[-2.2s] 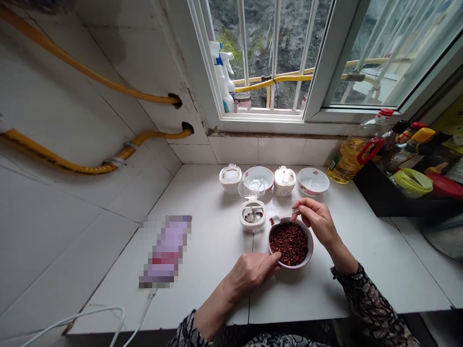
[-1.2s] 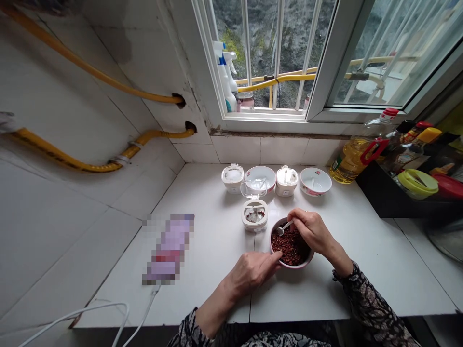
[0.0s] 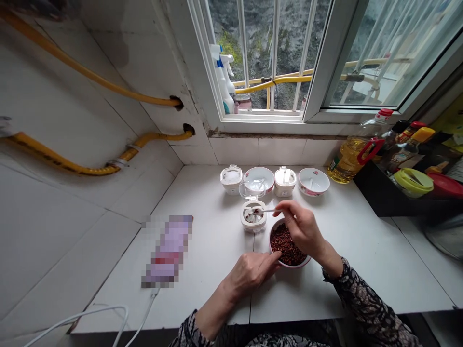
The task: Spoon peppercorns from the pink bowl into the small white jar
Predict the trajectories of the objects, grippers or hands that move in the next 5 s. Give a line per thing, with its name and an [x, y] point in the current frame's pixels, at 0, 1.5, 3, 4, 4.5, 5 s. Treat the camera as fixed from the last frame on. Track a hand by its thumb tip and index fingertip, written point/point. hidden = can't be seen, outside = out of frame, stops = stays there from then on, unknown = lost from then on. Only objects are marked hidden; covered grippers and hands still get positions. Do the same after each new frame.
small white plastic spoon: [265, 211] [288, 224] [287, 226] [263, 215] [283, 230] [285, 226]
right hand: [283, 211]/[275, 211] [300, 211]/[296, 214] [298, 213]/[294, 218] [279, 219]/[266, 220] [292, 221]/[286, 228] [298, 214]/[293, 219]

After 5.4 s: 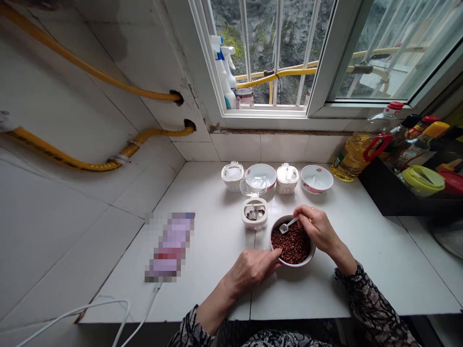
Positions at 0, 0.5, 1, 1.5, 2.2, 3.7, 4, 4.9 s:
small white plastic spoon: [289, 225] [285, 228] [287, 226] [266, 211] [290, 228] [285, 218] [286, 228] [291, 225]
right hand: [299, 215]/[294, 220] [297, 217]/[291, 224] [300, 213]/[296, 217] [283, 215]/[273, 214] [299, 218]/[293, 225] [299, 209]/[292, 215] [296, 217]/[291, 224] [303, 213]/[297, 219]

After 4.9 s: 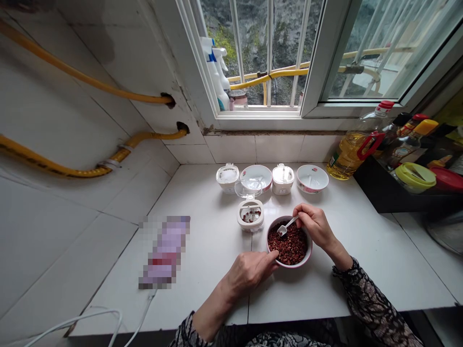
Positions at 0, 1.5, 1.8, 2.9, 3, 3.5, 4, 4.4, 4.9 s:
small white plastic spoon: [287, 226] [284, 228] [287, 226] [278, 217] [285, 221] [285, 227] [284, 228] [286, 226] [281, 215]
right hand: [298, 214]/[293, 219] [294, 217]/[288, 223] [299, 213]/[295, 217] [291, 210]/[283, 215] [295, 212]/[289, 219] [295, 216]/[288, 223] [295, 216]/[289, 222] [298, 214]/[292, 220] [297, 206]/[292, 208]

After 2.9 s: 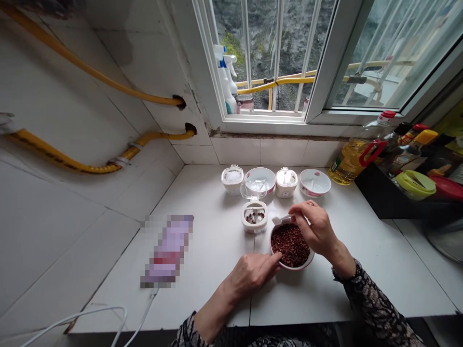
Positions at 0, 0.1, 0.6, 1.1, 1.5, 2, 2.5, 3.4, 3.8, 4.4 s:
small white plastic spoon: [283, 219] [289, 223] [288, 229] [287, 230] [290, 228] [285, 218] [277, 215] [289, 229] [290, 229] [288, 218]
right hand: [296, 212]/[288, 217] [300, 215]/[293, 221] [298, 219]/[291, 226] [299, 218]/[293, 224] [301, 217]/[296, 222] [301, 209]/[296, 211] [294, 215]/[284, 217] [302, 218]/[295, 224] [303, 216]/[298, 220] [302, 207]/[298, 210]

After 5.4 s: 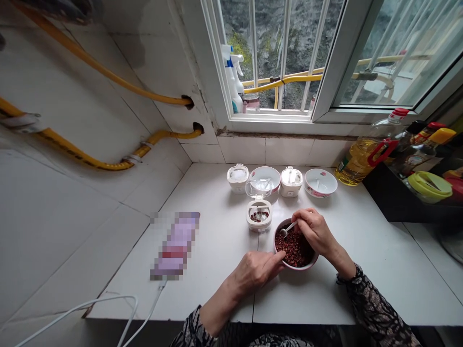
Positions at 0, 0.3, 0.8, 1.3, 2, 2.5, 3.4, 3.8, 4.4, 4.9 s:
right hand: [298, 219]/[292, 226] [304, 215]/[299, 220] [304, 216]/[297, 222] [305, 215]/[300, 219] [307, 214]/[302, 218] [307, 214]/[302, 218] [304, 217]/[297, 223] stops

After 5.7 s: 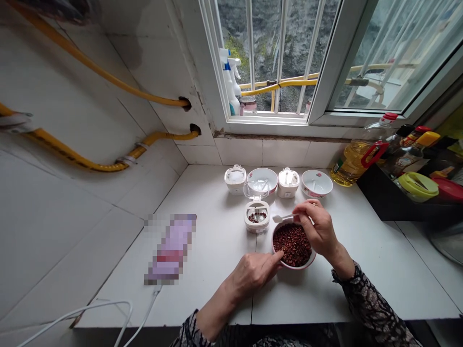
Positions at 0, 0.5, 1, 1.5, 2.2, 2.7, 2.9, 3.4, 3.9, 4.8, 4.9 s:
small white plastic spoon: [284, 218] [290, 229] [291, 230] [289, 231] [287, 231] [289, 224] [278, 208] [291, 223] [291, 228] stops
right hand: [297, 213]/[289, 217] [301, 218]/[295, 224] [302, 218]/[296, 225] [300, 219]/[294, 226] [299, 219]/[292, 225] [304, 212]/[299, 215] [295, 205]/[288, 208] [302, 217]/[294, 222] stops

